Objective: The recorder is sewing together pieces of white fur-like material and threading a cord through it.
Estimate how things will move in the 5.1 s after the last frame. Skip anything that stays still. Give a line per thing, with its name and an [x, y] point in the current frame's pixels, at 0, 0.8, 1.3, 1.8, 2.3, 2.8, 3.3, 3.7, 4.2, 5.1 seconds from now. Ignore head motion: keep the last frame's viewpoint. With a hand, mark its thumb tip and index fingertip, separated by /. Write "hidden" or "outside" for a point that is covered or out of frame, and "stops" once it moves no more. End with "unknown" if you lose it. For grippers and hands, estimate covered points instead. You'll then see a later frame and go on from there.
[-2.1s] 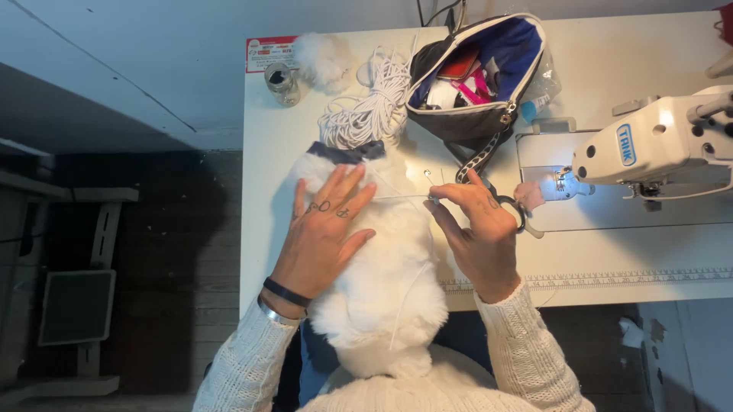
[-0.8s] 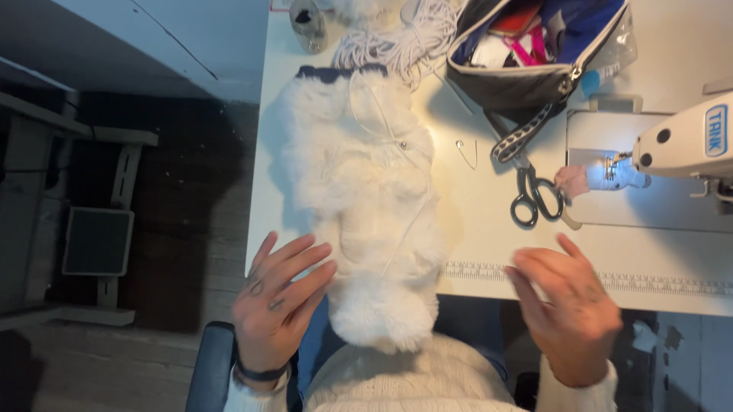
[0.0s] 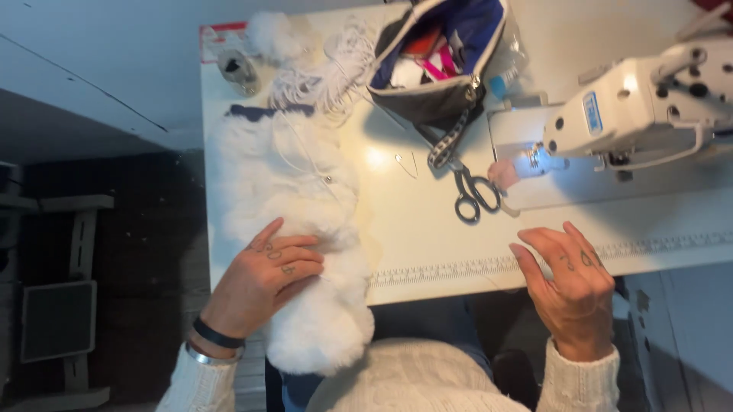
white drawstring cord: [315, 175] [303, 181] [302, 187] [318, 170] [325, 172] [329, 161] [317, 173] [317, 173] [306, 176] [321, 183]
small clear jar: [238, 72] [238, 72] [232, 86] [241, 93] [238, 105] [230, 104] [238, 96] [235, 101] [261, 96] [261, 96]
small silver bead: hidden hidden hidden hidden hidden hidden hidden hidden [348, 108] [446, 256]
left hand: [314, 283]/[322, 274] [362, 250]/[364, 244] [357, 254]/[360, 251] [359, 250]/[364, 249] [360, 246]/[362, 247] [368, 248]/[372, 235] [260, 137]/[217, 86] [250, 133]/[220, 94] [262, 195]/[257, 179] [403, 280]/[411, 263]
right hand: [519, 250]/[525, 238] [447, 191]/[448, 175] [250, 89]/[232, 85] [247, 100]/[245, 87] [247, 110]/[237, 97] [244, 106]/[229, 103] [242, 119]/[231, 102] [233, 120]/[228, 109] [342, 134]/[327, 102] [444, 268]/[445, 250]

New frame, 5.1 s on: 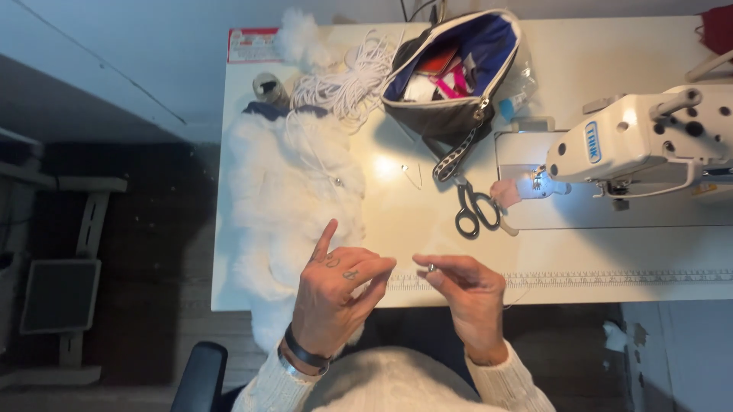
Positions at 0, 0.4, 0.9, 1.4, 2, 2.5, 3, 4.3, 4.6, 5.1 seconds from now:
white drawstring cord: [321, 183] [327, 197] [327, 201] [327, 202] [328, 205] [344, 191] [416, 175] [416, 186] [415, 191] [429, 188]
small silver bead: [431, 268] [419, 259] [403, 259] [396, 259] [381, 266] hidden hidden [548, 237] hidden hidden
left hand: [384, 284]/[394, 268] [388, 278]/[388, 273] [374, 275]/[376, 271] [369, 274]/[371, 267] [372, 274]/[372, 271] [441, 283]/[446, 270] [536, 230]/[533, 227] [541, 238]/[539, 234] [538, 239]/[536, 235] [560, 239]/[558, 233]
right hand: [427, 279]/[430, 261] [424, 271]/[426, 254] [399, 274]/[409, 254] [392, 272]/[400, 252] [387, 280]/[389, 264] [453, 269]/[464, 265] [551, 231]/[565, 238] [529, 246]/[551, 226] [553, 242]/[557, 236] [569, 238]/[563, 235]

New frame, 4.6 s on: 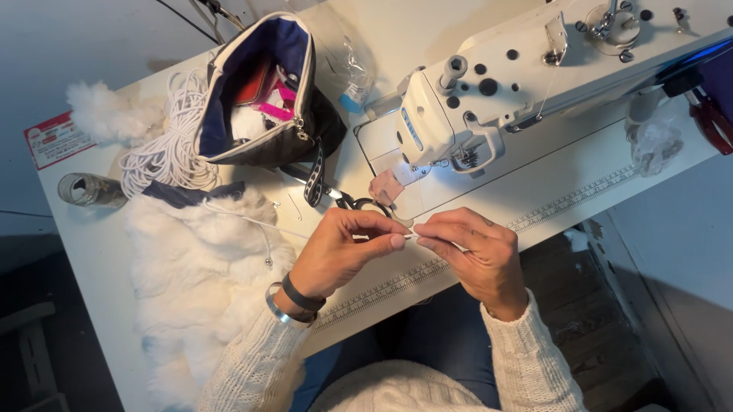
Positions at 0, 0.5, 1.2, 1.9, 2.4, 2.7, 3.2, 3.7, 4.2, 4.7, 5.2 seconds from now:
white drawstring cord: [286, 232] [295, 226] [299, 228] [299, 231] [299, 228] [303, 228] [302, 219] [271, 219] [282, 227] [325, 234] [313, 195]
left hand: [406, 240]/[406, 233] [418, 239]/[417, 229] [415, 229]/[417, 234] [415, 232]/[421, 234] [420, 231]/[423, 232] [423, 228]/[425, 233] [410, 195]/[409, 193] [370, 204]/[375, 204] [384, 229]/[385, 226] [425, 217]/[427, 217] [419, 176]/[419, 182]
right hand: [419, 238]/[419, 232] [426, 233]/[421, 231] [429, 232]/[424, 224] [436, 231]/[432, 222] [436, 229]/[428, 222] [439, 228]/[433, 221] [457, 211]/[456, 206] [418, 235]/[402, 208] [375, 206]/[365, 174] [456, 228]/[445, 215] [452, 182]/[435, 172]

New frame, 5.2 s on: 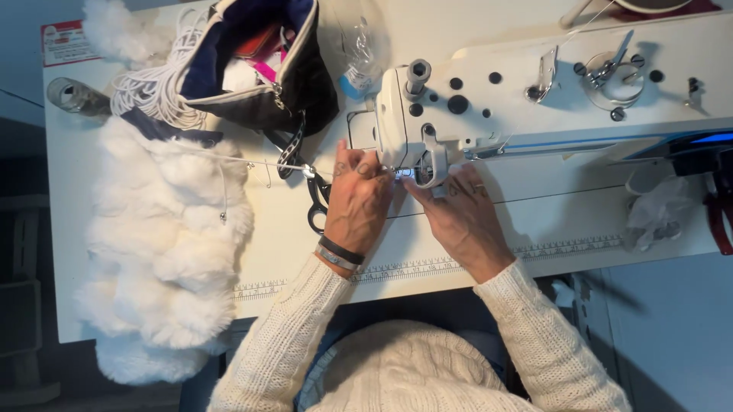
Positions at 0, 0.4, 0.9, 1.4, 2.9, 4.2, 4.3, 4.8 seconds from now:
white drawstring cord: [281, 166] [275, 173] [272, 173] [273, 171] [276, 172] [266, 165] [266, 163] [260, 161]
left hand: [392, 177]/[391, 184] [394, 182]/[393, 192] [391, 178]/[386, 186] [388, 174]/[385, 178] [394, 173]/[394, 173] [388, 165]/[386, 170] stops
right hand: [423, 193]/[406, 178] [401, 181]/[416, 185] [416, 195]/[397, 178] [426, 194]/[398, 168] [425, 191]/[403, 158] [420, 182]/[405, 170] stops

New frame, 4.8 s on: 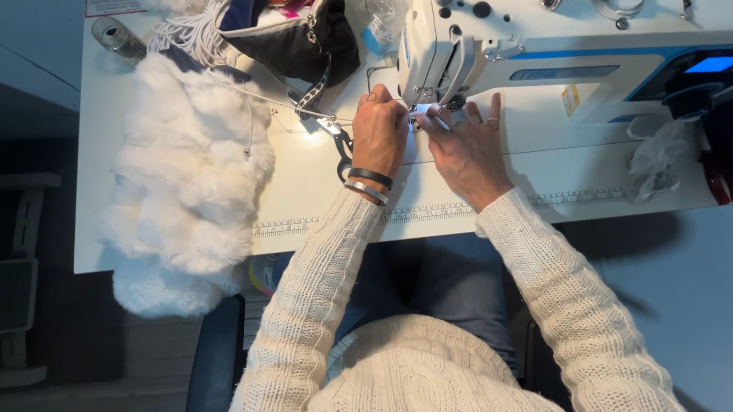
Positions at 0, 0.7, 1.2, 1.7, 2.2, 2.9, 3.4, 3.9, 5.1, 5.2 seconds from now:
white drawstring cord: [292, 108] [292, 103] [293, 104] [294, 104] [290, 104] [291, 104] [291, 103] [281, 118] [279, 122] [282, 124]
left hand: [404, 118]/[405, 122] [403, 116]/[405, 119] [402, 114]/[405, 118] [397, 113]/[397, 116] [400, 110]/[405, 114] [403, 111]/[405, 115] [403, 108]/[404, 113] [390, 119]/[393, 127] [378, 133]/[377, 131] [381, 135]/[377, 130]
right hand: [434, 132]/[420, 118] [434, 131]/[420, 115] [434, 131]/[420, 113] [593, 148]/[603, 129] [609, 164]/[621, 138] [618, 159]/[655, 121] [616, 154]/[641, 121] [490, 157]/[487, 149] [468, 127]/[405, 116] [457, 128]/[416, 116]

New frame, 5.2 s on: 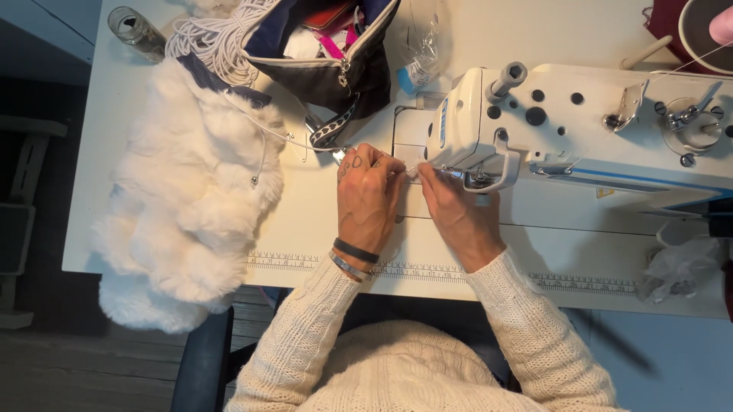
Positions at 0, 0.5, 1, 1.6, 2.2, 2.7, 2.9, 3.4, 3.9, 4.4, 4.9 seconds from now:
white drawstring cord: [300, 144] [299, 145] [300, 147] [306, 199] [311, 171] [267, 178] [259, 198] [229, 190] [240, 188] [223, 198] [230, 174]
small silver bead: [290, 136] [290, 136] [290, 136] [327, 217] [331, 201] [294, 207] [276, 210] [256, 201] [256, 200] [251, 200] hidden
left hand: [403, 175]/[400, 172] [418, 179]/[409, 179] [392, 218]/[381, 225] [386, 280]/[380, 273] [343, 263]/[339, 251] [246, 236]/[245, 232] [223, 195]/[225, 195] [158, 215]/[175, 211] [160, 215]/[163, 206] [213, 220]/[209, 209] [295, 245]/[288, 241]
right hand: [483, 174]/[443, 155] [418, 178]/[419, 174] [394, 226]/[393, 219] [412, 291]/[404, 298] [395, 309]/[394, 308] [448, 294]/[451, 283] [425, 290]/[423, 275] [294, 303]/[295, 300] [471, 377]/[456, 357] [502, 337]/[521, 306] [331, 273]/[327, 278]

